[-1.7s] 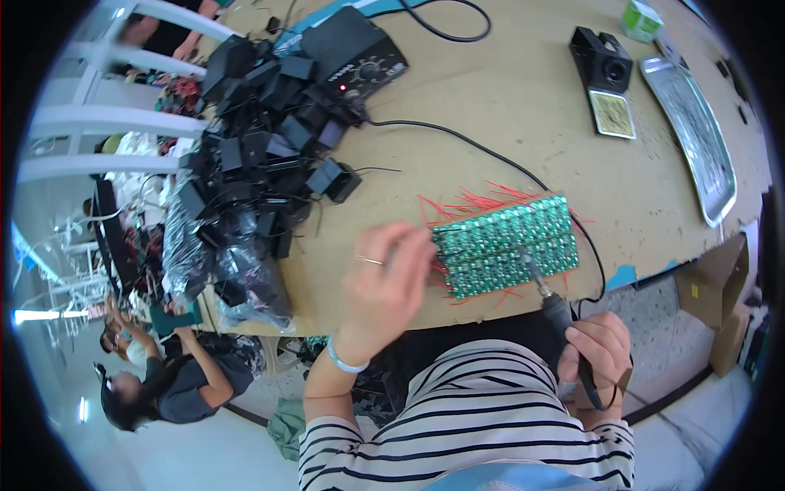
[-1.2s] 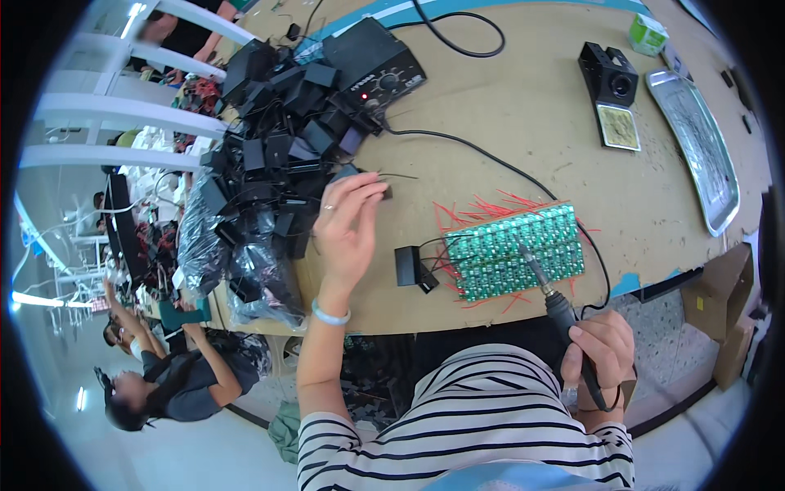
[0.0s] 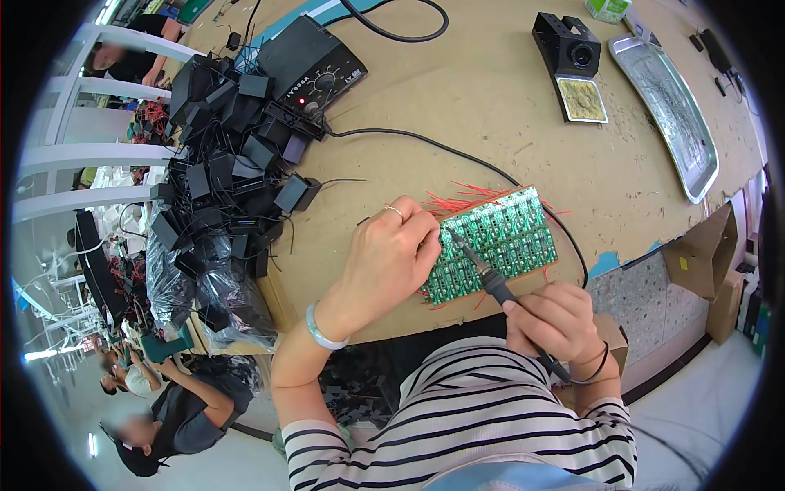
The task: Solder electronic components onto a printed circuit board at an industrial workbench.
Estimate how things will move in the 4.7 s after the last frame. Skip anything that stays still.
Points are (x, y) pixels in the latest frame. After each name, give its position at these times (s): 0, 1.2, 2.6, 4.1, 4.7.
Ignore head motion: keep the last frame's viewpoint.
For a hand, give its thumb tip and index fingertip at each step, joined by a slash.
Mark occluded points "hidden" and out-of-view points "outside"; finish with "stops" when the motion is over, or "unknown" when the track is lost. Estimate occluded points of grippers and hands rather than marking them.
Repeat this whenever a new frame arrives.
soldering iron: (498, 288) (545, 298) (515, 305) (552, 287) (561, 297)
left hand: (434, 235)/(434, 230) (417, 239)/(423, 224) (436, 255)/(442, 251) (416, 232)/(402, 204) (331, 211)/(320, 216)
right hand: (516, 306)/(514, 308) (559, 315)/(559, 313) (531, 321)/(528, 318) (568, 313)/(570, 306) (574, 321)/(575, 313)

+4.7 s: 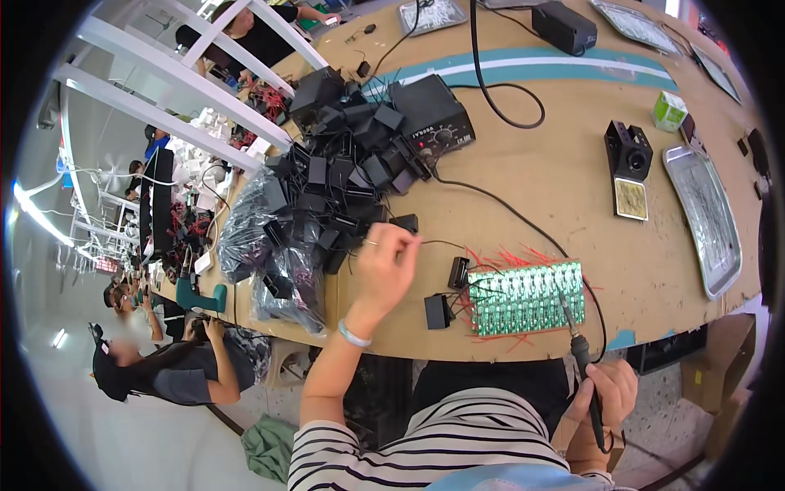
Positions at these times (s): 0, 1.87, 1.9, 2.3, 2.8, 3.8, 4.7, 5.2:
soldering iron: (581, 352) (572, 343) (567, 340) (551, 330) (539, 337) (576, 354) (556, 357) (552, 351)
left hand: (417, 240)/(408, 240) (498, 286)/(497, 281) (499, 283)/(497, 279) (504, 280)/(502, 278) (504, 285)/(500, 281) (498, 311)/(512, 296) (473, 312)/(487, 307) (496, 298)/(502, 289)
right hand: (588, 376)/(590, 366) (586, 360)/(590, 352) (582, 358)/(586, 350) (565, 347)/(567, 340) (543, 361)/(546, 354) (584, 374)/(586, 366) (567, 374)/(568, 370) (562, 371)/(564, 362)

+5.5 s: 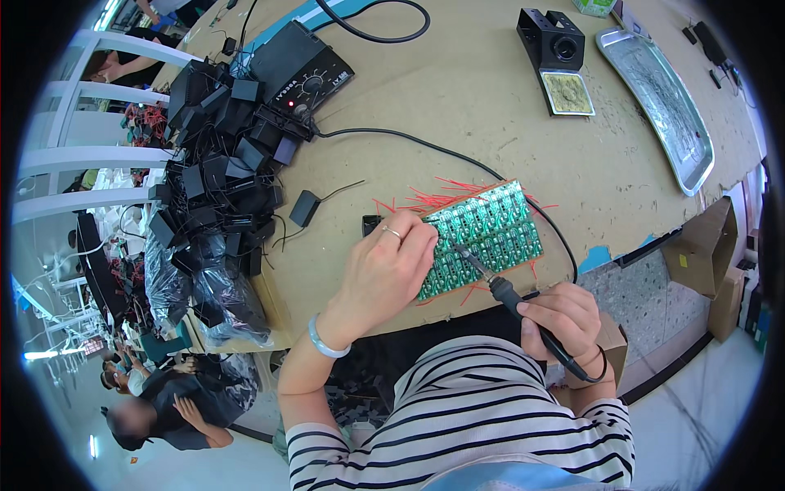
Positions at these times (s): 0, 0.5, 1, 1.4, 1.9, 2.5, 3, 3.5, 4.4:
soldering iron: (505, 293) (510, 302) (529, 295) (528, 295) (541, 292) (533, 295) (531, 297) (525, 284) (509, 269)
black box component with wire leads: (304, 209) (304, 209) (304, 209) (304, 209) (304, 209) (318, 227) (335, 217) hidden hidden
left hand: (429, 246)/(430, 235) (429, 241)/(428, 234) (428, 242)/(428, 237) (424, 244)/(426, 239) (334, 227)/(318, 210) (298, 238)/(293, 234) (292, 209)/(304, 197) (423, 220)/(435, 213) (429, 228)/(439, 218)
right hand: (525, 311)/(521, 306) (528, 319)/(525, 315) (546, 316)/(546, 310) (545, 317)/(545, 310) (562, 316)/(563, 308) (550, 317)/(552, 310) (549, 317)/(551, 310) (545, 304)/(545, 298) (527, 289)/(528, 280)

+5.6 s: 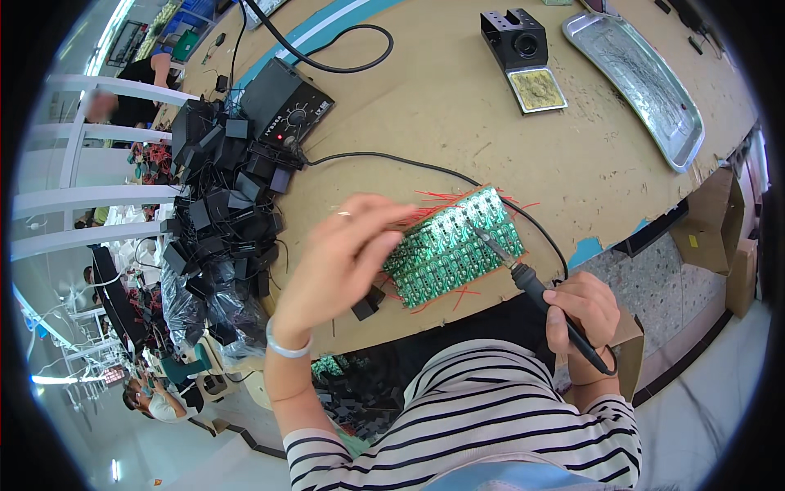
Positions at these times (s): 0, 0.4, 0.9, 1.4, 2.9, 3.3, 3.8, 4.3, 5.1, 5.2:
soldering iron: (529, 281) (525, 285) (523, 293) (506, 291) (543, 294) (529, 288) (528, 294) (519, 286) (502, 268) (501, 268)
black box component with wire leads: hidden (359, 241) (362, 224) (363, 222) (366, 242) stops
black box component with wire leads: hidden hidden hidden hidden hidden hidden (322, 268) (366, 260) hidden hidden
left hand: (395, 239)/(405, 221) (340, 308)/(338, 301) (413, 256)/(431, 243) (421, 253)/(429, 244) (399, 253)/(394, 223) (268, 276)/(262, 268) (290, 246)/(300, 245) (360, 218)/(378, 207) (428, 220)/(427, 218) (429, 220)/(428, 216)
right hand: (549, 301)/(548, 293) (546, 302)/(545, 295) (543, 311)/(543, 304) (528, 306)/(525, 300) (558, 315)/(557, 308) (551, 311)/(547, 301) (547, 319)/(547, 308) (539, 304)/(537, 297) (520, 286)/(518, 277) (520, 287)/(517, 278)

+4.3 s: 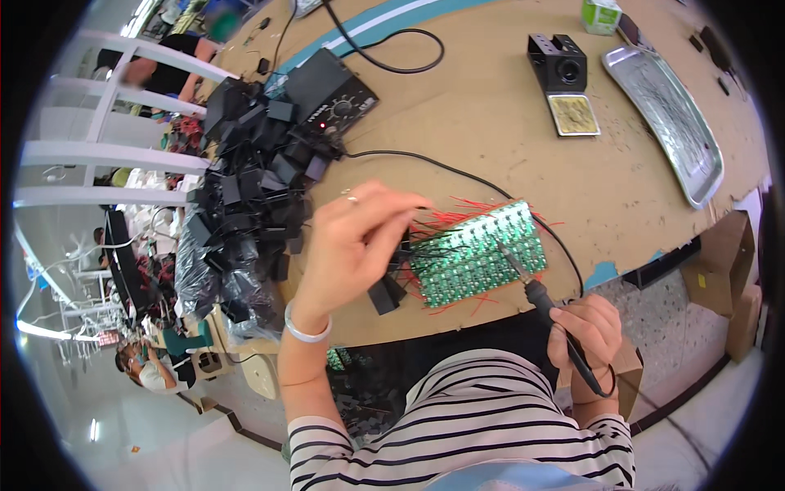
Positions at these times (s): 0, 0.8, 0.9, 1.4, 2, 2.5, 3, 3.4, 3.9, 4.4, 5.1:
soldering iron: (541, 298) (526, 279) (525, 279) (553, 292) (557, 300) (551, 303) (553, 303) (559, 304) (541, 302) (533, 300) (556, 302)
black box component with wire leads: (399, 254) hidden hidden hidden (411, 198) (423, 199) (422, 197) (408, 199) (409, 208) stops
left hand: (402, 212)/(421, 203) (462, 225)/(461, 223) (462, 225)/(462, 221) (457, 225)/(462, 220) (434, 230)/(447, 207) (404, 197)/(411, 188) (421, 220)/(423, 221) (427, 210)/(427, 204) (462, 248)/(467, 244) (471, 242)/(471, 239) (474, 243)/(472, 238)
right hand: (557, 318)/(556, 311) (541, 299)/(541, 290) (540, 300)/(539, 290) (565, 316)/(566, 306) (568, 326)/(572, 314) (563, 327)/(566, 319) (566, 326)/(569, 317) (571, 328)/(573, 319) (559, 320)/(560, 313) (548, 320)/(549, 309) (569, 324)/(571, 315)

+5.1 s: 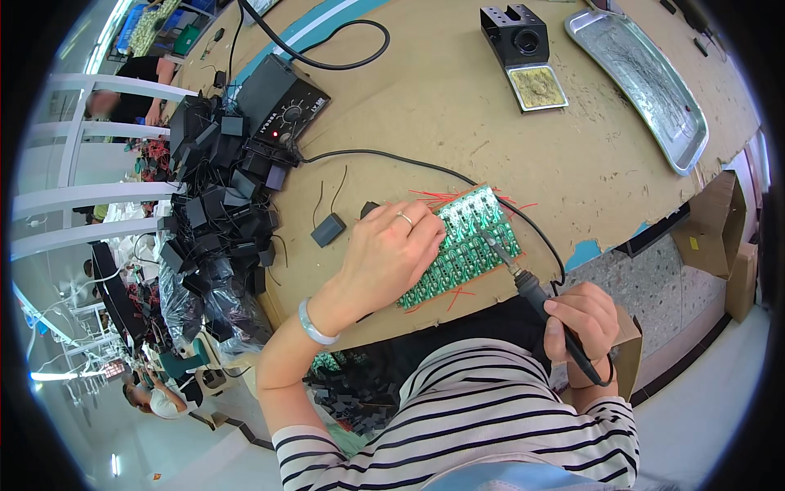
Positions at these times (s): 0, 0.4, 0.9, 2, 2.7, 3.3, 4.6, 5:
soldering iron: (531, 290) (529, 290) (537, 289) (520, 270) (502, 265) (543, 273) (516, 284) (518, 286)
black box component with wire leads: (328, 230) (328, 230) (332, 230) hidden hidden hidden (384, 214) (381, 214)
left hand: (437, 236)/(434, 232) (432, 237)/(431, 232) (322, 196)/(316, 193) (432, 214)/(434, 211) (439, 213)/(435, 208) (436, 215)/(432, 213) (431, 245)/(442, 229) (433, 245)/(441, 231)
right hand: (549, 311)/(549, 303) (546, 313)/(546, 305) (555, 310)/(555, 303) (541, 287)/(541, 280) (523, 283)/(520, 279) (559, 293)/(560, 285) (537, 299)/(533, 295) (539, 304)/(536, 301)

